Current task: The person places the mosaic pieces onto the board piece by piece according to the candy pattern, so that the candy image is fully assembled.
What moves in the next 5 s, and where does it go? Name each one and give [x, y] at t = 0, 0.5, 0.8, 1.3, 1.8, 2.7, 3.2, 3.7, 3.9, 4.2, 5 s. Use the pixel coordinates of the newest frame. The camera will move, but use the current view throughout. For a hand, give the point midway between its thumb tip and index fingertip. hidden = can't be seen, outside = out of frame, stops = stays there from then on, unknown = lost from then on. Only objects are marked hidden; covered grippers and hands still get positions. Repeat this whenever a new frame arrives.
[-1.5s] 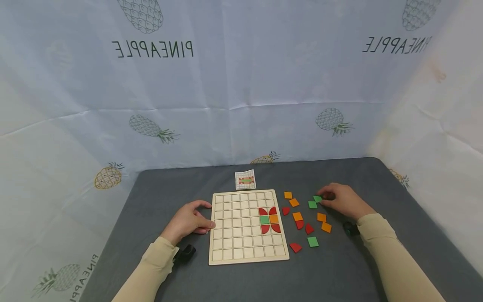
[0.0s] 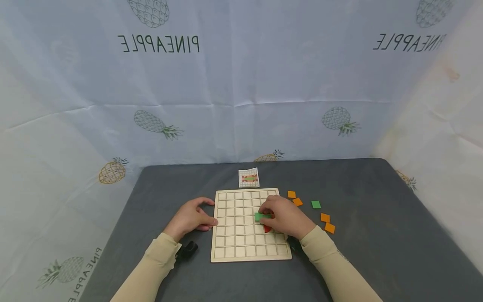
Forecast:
green square tile: [315, 205] [315, 205] [315, 205] [315, 205] [315, 205] [316, 204] [315, 204] [299, 204] [278, 205] [257, 212] [248, 219]
right hand: [259, 222] [259, 223] [259, 223] [286, 209] [316, 203] [318, 207] [316, 208] [299, 208] [279, 209] [257, 216] [247, 223]

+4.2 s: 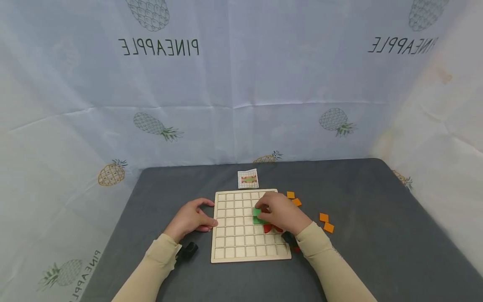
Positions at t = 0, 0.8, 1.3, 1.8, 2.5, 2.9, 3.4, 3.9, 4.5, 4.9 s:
green square tile: [257, 212] [248, 219] stops
green square tile: hidden hidden hidden hidden [315, 241] [314, 241] [309, 237] [265, 216] [240, 219] [238, 221]
right hand: [257, 216] [247, 224] [248, 225] [280, 224] [317, 247] [318, 248] [312, 244] [268, 222] [240, 223] [238, 224]

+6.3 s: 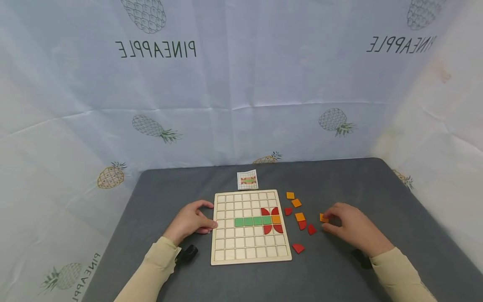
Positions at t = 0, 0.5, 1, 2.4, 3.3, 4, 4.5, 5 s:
orange square tile: [328, 228] [329, 228] [326, 227] [256, 211] stops
right hand: [323, 228] [333, 236] [329, 234] [257, 215] [255, 215] [262, 207] [305, 211] [325, 223]

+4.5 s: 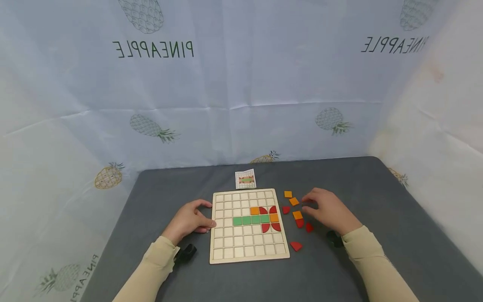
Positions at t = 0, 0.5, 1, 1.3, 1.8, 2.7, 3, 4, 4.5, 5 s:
orange square tile: [321, 216] [321, 216] [312, 213] [292, 210] [262, 219] [256, 227] stops
right hand: [303, 210] [322, 221] [313, 218] [294, 214] [263, 224] [257, 233] [257, 233] [287, 200] [295, 203] [297, 205]

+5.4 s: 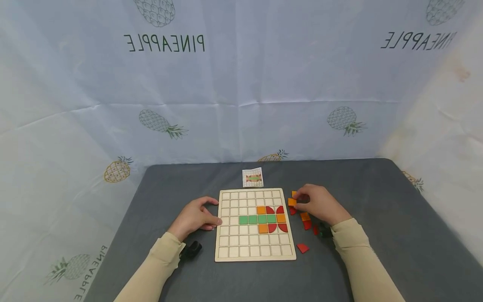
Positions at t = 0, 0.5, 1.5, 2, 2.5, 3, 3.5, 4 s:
orange square tile: [292, 202] [255, 207] [252, 210] stops
right hand: [294, 206] [257, 211] [253, 214] [268, 209] [303, 214] [306, 218] stops

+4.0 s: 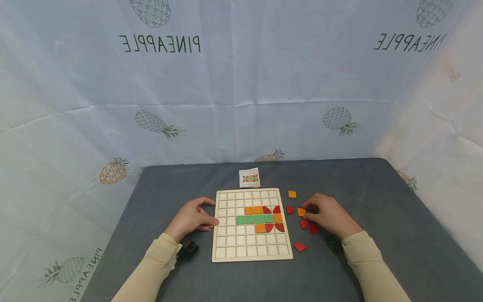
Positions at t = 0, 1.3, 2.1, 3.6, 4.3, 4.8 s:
orange square tile: [301, 212] [253, 225] stops
right hand: [305, 217] [255, 231] [252, 234] [276, 219] [315, 233] [316, 233]

